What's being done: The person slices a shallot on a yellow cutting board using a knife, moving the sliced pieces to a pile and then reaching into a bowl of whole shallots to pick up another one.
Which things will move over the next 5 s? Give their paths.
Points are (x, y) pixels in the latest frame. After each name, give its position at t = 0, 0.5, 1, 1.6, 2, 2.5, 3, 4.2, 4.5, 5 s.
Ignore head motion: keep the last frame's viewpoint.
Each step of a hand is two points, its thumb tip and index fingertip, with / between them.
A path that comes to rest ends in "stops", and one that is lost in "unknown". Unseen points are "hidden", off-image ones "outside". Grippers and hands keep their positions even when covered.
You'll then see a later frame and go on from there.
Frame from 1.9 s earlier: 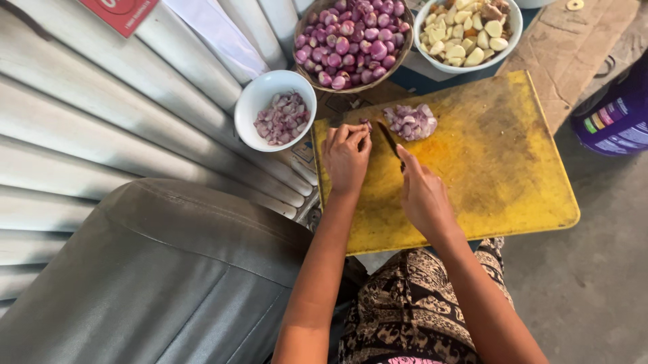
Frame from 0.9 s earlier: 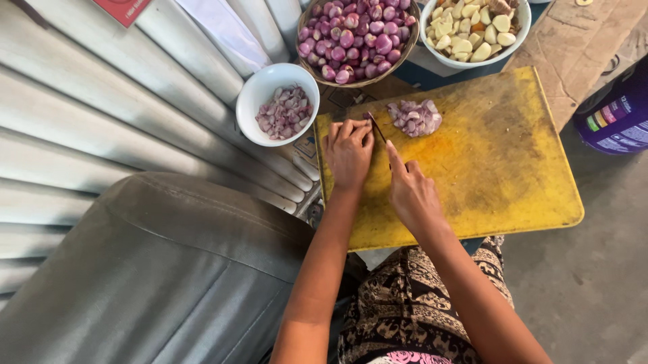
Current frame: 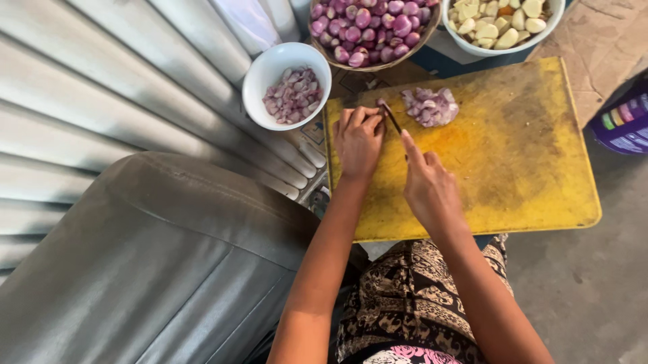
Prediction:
small black-handled knife: (397, 125) (394, 127) (400, 129) (396, 127) (400, 137) (401, 133) (397, 135) (434, 151) (464, 143) (478, 138)
small purple shallot piece: (380, 108) (379, 107) (381, 109) (379, 110) (382, 110) (382, 109) (381, 110) (388, 109) (395, 113) hidden
left hand: (382, 125)/(381, 117) (381, 123)/(380, 115) (383, 123)/(381, 116) (381, 124)/(379, 119) (381, 120)/(379, 120) (382, 126)/(378, 121) (382, 123)/(378, 120) (383, 115)/(381, 93) (390, 115)/(395, 94) (398, 134)/(398, 106)
right hand: (413, 161)/(408, 134) (411, 169)/(403, 131) (415, 164)/(409, 135) (410, 164)/(403, 131) (416, 172)/(410, 139) (414, 163)/(407, 135) (416, 177)/(403, 137) (456, 171)/(441, 148) (482, 166)/(472, 139) (487, 162)/(488, 135)

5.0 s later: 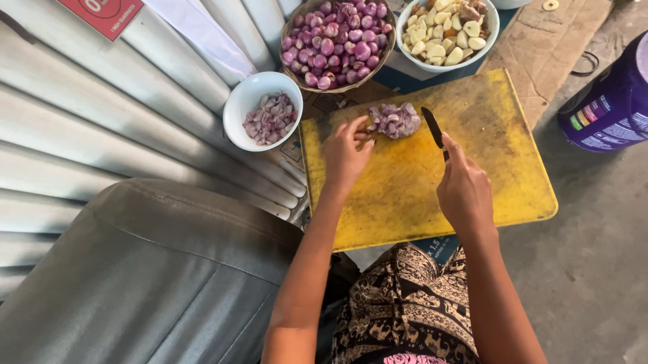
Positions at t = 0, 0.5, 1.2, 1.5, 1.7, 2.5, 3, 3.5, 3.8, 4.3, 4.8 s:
small black-handled knife: (438, 138) (376, 132) (385, 135) (385, 132) (411, 140) (418, 113) (383, 137) (374, 132) (382, 126) (401, 126) (399, 123)
round purple shallot: hidden hidden hidden hidden hidden (366, 97) (375, 156) (375, 153) (367, 155) (370, 151) (344, 134)
left hand: (371, 143)/(367, 117) (337, 139)/(339, 111) (337, 143)/(334, 111) (339, 146)/(339, 114) (357, 155)/(359, 139) (363, 101)/(362, 84) (370, 157)/(372, 152) (335, 150)/(336, 137) (341, 135)/(336, 125) (349, 79)/(341, 62) (358, 138)/(352, 129)
right hand: (449, 158)/(447, 134) (393, 172)/(382, 135) (403, 173)/(390, 141) (402, 170)/(397, 141) (421, 160)/(445, 122) (408, 140)/(425, 111) (378, 162)/(383, 148) (371, 157)/(378, 148) (372, 155)/(390, 154) (398, 150)/(407, 148) (397, 148)/(406, 126)

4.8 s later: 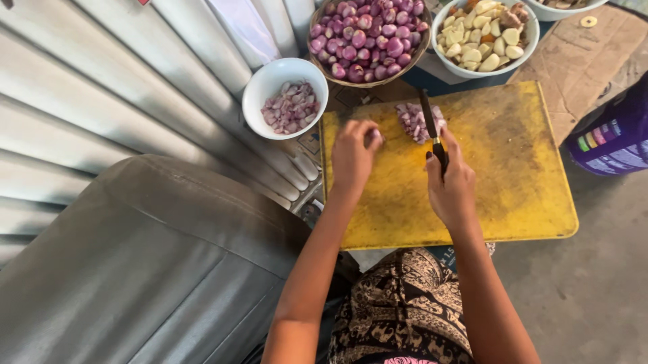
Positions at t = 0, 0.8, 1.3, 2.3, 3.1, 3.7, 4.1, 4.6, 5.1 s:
small black-handled knife: (432, 131) (396, 148) (390, 146) (399, 152) (396, 150) (402, 158) (399, 155) (395, 151) (393, 151)
left hand: (385, 141)/(380, 131) (372, 136)/(371, 122) (372, 136)/(370, 131) (373, 134)/(371, 130) (376, 134)/(373, 131) (377, 133)/(373, 129) (375, 132)/(374, 129) stops
right hand: (427, 157)/(439, 134) (402, 168)/(404, 154) (398, 168)/(398, 151) (407, 173)/(408, 158) (403, 166)/(401, 155) (412, 179)/(412, 168) (407, 175)/(407, 163) (402, 172)/(402, 158) (400, 175)/(402, 159)

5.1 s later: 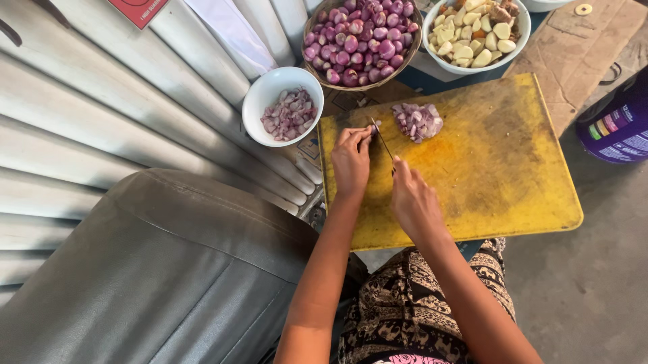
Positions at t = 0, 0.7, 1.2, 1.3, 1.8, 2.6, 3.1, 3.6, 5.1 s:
small black-handled knife: (389, 152) (393, 154) (386, 148) (386, 148) (400, 158) (405, 147) (433, 153) (441, 154) (382, 145)
round purple shallot: (372, 129) (371, 127) (370, 128) (370, 128) (370, 130) (369, 125) (395, 114) (419, 109) (366, 128)
left hand: (368, 137)/(368, 128) (367, 138)/(369, 130) (367, 138)/(368, 131) (367, 138)/(369, 131) (370, 138)/(367, 131) (371, 134)/(363, 120) (394, 122)/(389, 106) (419, 117)/(416, 104) (365, 136)/(365, 129)
right hand: (397, 175)/(399, 160) (401, 174)/(402, 160) (391, 168)/(394, 153) (392, 169)/(394, 154) (409, 177)/(410, 166) (412, 170)/(414, 157) (441, 174)/(448, 162) (450, 175)/(458, 165) (393, 176)/(388, 144)

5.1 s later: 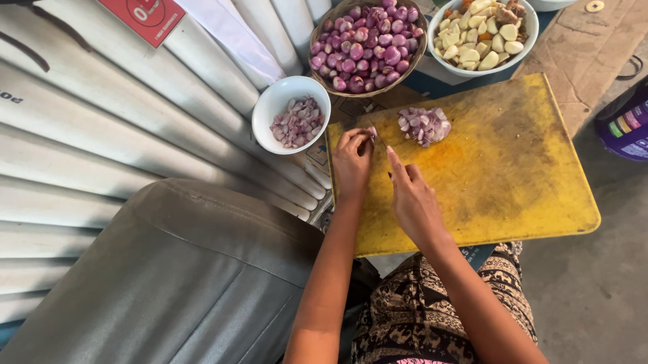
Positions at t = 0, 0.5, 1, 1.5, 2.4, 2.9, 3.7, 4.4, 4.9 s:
right hand: (397, 180)/(391, 149) (398, 187)/(388, 152) (400, 188)/(390, 151) (397, 186)/(386, 145) (400, 189)/(391, 156) (396, 179)/(389, 150) (396, 178)/(389, 152) (401, 191)/(394, 165) (410, 177)/(404, 151)

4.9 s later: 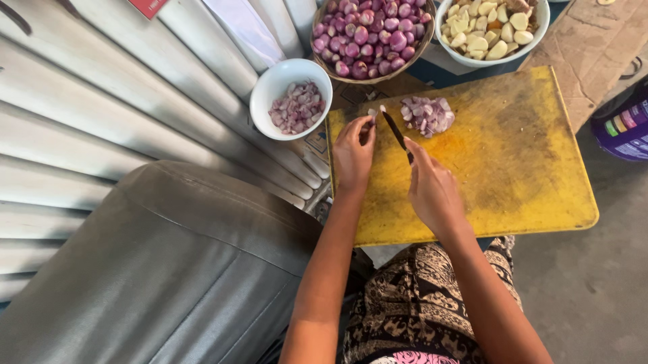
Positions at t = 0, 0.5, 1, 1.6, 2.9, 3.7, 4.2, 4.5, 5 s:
small black-handled knife: (401, 141) (408, 146) (412, 150) (398, 141) (401, 140) (393, 140) stops
left hand: (374, 129)/(369, 117) (362, 126)/(358, 110) (375, 127)/(374, 114) (378, 128)/(376, 118) (378, 128)/(376, 125) stops
right hand: (415, 167)/(410, 139) (417, 176)/(417, 141) (423, 174)/(419, 147) (408, 169)/(403, 140) (413, 173)/(408, 148) (413, 177)/(401, 145) (410, 180)/(398, 146) (410, 178)/(398, 144) (411, 177)/(402, 143)

